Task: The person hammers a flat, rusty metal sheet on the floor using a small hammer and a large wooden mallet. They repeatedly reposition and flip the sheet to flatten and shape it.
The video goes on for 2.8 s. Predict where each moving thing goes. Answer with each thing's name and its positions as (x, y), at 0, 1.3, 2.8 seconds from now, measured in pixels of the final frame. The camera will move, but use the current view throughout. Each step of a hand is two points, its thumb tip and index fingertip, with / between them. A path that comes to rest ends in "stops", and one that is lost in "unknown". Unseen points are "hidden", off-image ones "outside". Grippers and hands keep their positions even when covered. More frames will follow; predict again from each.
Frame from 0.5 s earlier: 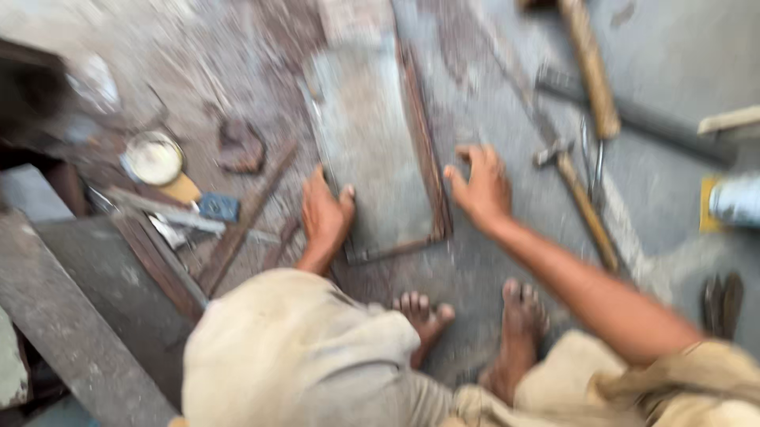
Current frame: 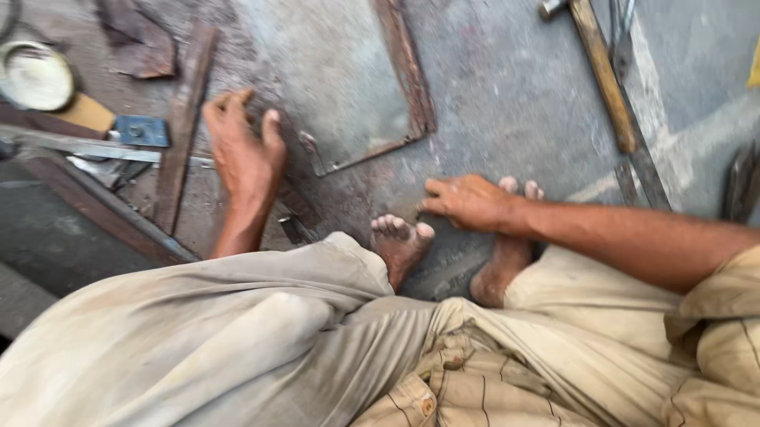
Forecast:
flat rusty metal sheet: (332, 53) (320, 9) (345, 5)
left hand: (273, 116)/(250, 91) (306, 107)/(277, 109) (329, 113)/(334, 111)
right hand: (447, 217)/(426, 206) (404, 119)/(394, 62) (423, 116)/(428, 47)

